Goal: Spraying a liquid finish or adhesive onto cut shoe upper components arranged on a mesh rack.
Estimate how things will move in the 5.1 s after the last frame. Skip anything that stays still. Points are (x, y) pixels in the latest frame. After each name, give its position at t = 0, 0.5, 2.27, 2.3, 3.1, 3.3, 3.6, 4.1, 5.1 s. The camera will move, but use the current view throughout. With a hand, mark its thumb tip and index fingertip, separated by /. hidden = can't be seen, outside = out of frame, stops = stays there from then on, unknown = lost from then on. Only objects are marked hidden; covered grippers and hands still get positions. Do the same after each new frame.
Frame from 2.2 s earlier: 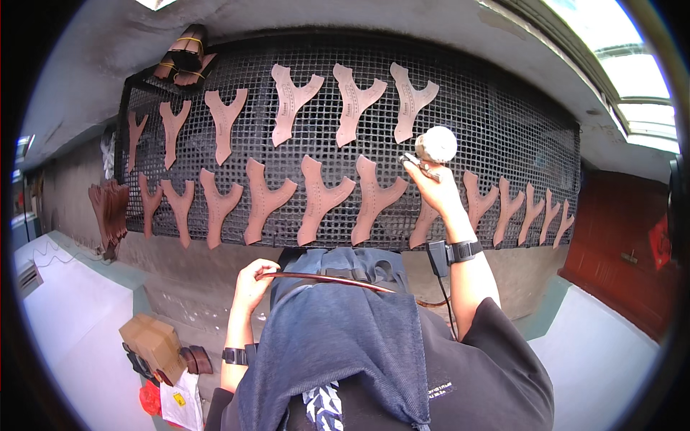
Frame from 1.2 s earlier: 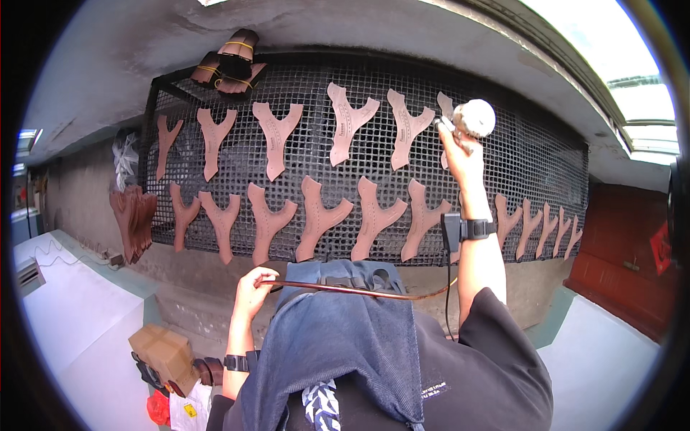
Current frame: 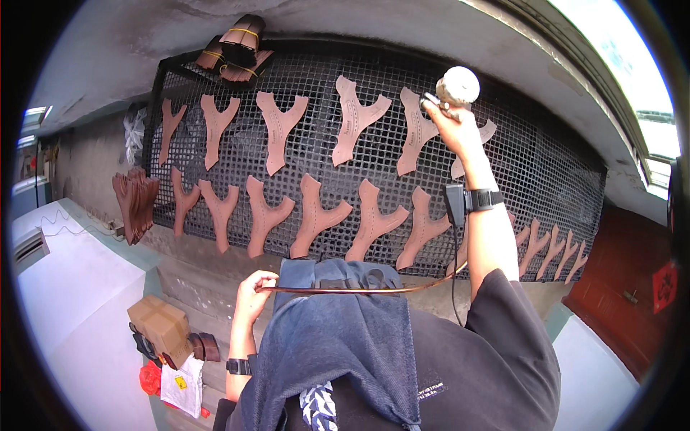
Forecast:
spray gun with white cup: (455, 93) (445, 179) (457, 208) (453, 209) (428, 121) (422, 84) (423, 99) (410, 61) (395, 167)
reddish-brown air hose: (356, 291) (340, 287) (315, 290) (311, 290) (292, 283) (301, 284) (305, 284) (307, 282) (290, 280)
left hand: (275, 281)/(277, 278) (273, 275)/(277, 268) (255, 273)/(260, 266) (252, 273)/(258, 266) (224, 266)/(228, 260) (228, 264)/(230, 262) (229, 265)/(231, 262) (228, 269)/(230, 266) (226, 264)/(230, 257)
right hand: (427, 109)/(432, 108) (420, 199)/(425, 196) (425, 214)/(431, 209) (422, 215)/(429, 210) (389, 127)/(399, 122) (385, 98)/(397, 96) (390, 114)/(401, 116) (373, 74)/(384, 75) (366, 185)/(376, 184)

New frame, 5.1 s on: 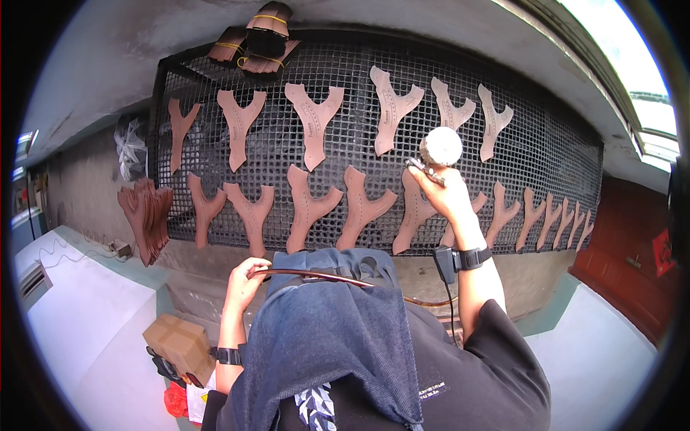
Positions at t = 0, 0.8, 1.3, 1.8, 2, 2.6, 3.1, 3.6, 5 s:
spray gun with white cup: (438, 154) (469, 78) (427, 138) (392, 178) (372, 177) (366, 70) (383, 67) (328, 66) (394, 85)
reddish-brown air hose: (336, 278) (353, 279) (323, 280) (278, 282) (272, 281) (291, 277) (298, 278) (296, 279) (291, 281)
left hand: (265, 272)/(269, 264) (268, 272)/(269, 268) (262, 274)/(263, 268) (226, 273)/(228, 268) (217, 275)/(220, 269) (221, 264)/(223, 261) (222, 265)/(226, 262) stops
right hand: (413, 172)/(419, 172) (436, 87)/(437, 84) (397, 157)/(400, 153) (357, 191)/(367, 190) (338, 189)/(349, 187) (330, 90)/(345, 93) (346, 83)/(360, 86) (300, 94)/(315, 92) (358, 102)/(374, 104)

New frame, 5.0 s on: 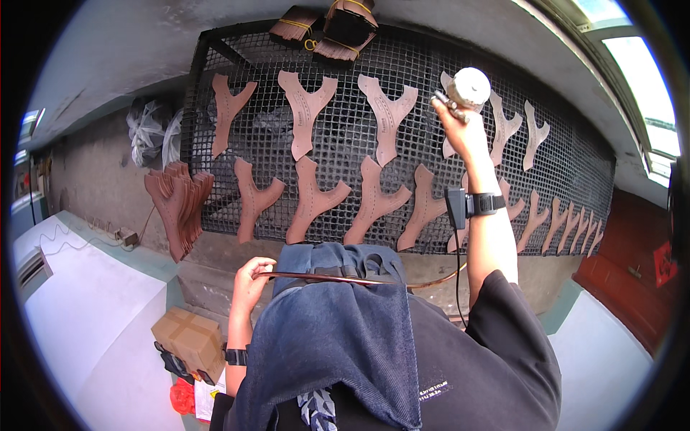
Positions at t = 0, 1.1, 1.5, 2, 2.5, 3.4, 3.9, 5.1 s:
spray gun with white cup: (466, 94) (442, 158) (437, 181) (399, 148) (348, 51) (324, 32) (334, 115) (389, 60)
reddish-brown air hose: (347, 279) (324, 282) (314, 292) (301, 290) (306, 283) (315, 279) (302, 279) (318, 282)
left hand: (272, 266)/(274, 263) (261, 271)/(264, 265) (250, 283)/(253, 277) (239, 285)/(241, 279) (236, 280)/(239, 277) (240, 283)/(243, 280) stops
right hand: (434, 105)/(442, 108) (406, 172)/(414, 173) (403, 194)/(413, 187) (362, 166)/(375, 166) (318, 78)/(336, 73) (293, 60)/(310, 56) (311, 148)/(326, 143) (354, 80)/(368, 78)

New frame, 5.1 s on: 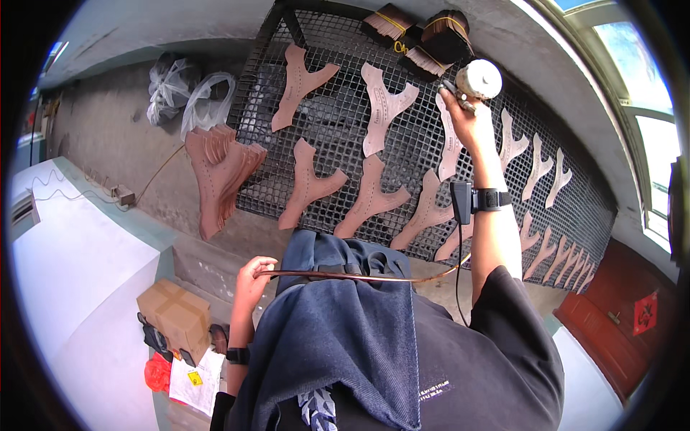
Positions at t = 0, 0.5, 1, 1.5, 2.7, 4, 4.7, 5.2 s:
spray gun with white cup: (475, 86) (467, 105) (436, 159) (372, 130) (386, 30) (332, 50) (330, 124) (378, 61)
reddish-brown air hose: (354, 277) (341, 274) (306, 275) (284, 268) (305, 260) (298, 261) (290, 258) (297, 260)
left hand: (272, 266)/(274, 262) (269, 263)/(272, 258) (242, 265)/(245, 259) (222, 268)/(225, 262) (224, 259)/(227, 257) stops
right hand: (443, 94)/(448, 95) (434, 115)/(441, 114) (398, 169)/(412, 166) (336, 146)/(353, 154) (347, 47)/(365, 49) (304, 80)/(319, 72) (306, 153)/(322, 147) (345, 83)/(362, 83)

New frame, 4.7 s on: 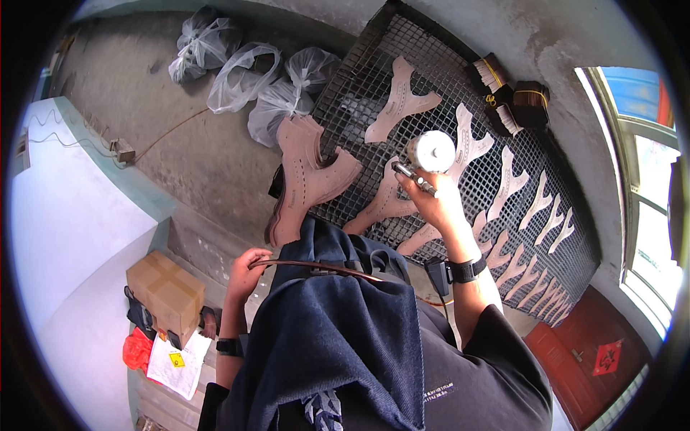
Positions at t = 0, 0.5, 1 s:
spray gun with white cup: (428, 158) (481, 114) (500, 114)
right hand: (401, 180)/(411, 175) (449, 123)/(457, 125) (467, 117)/(471, 120)

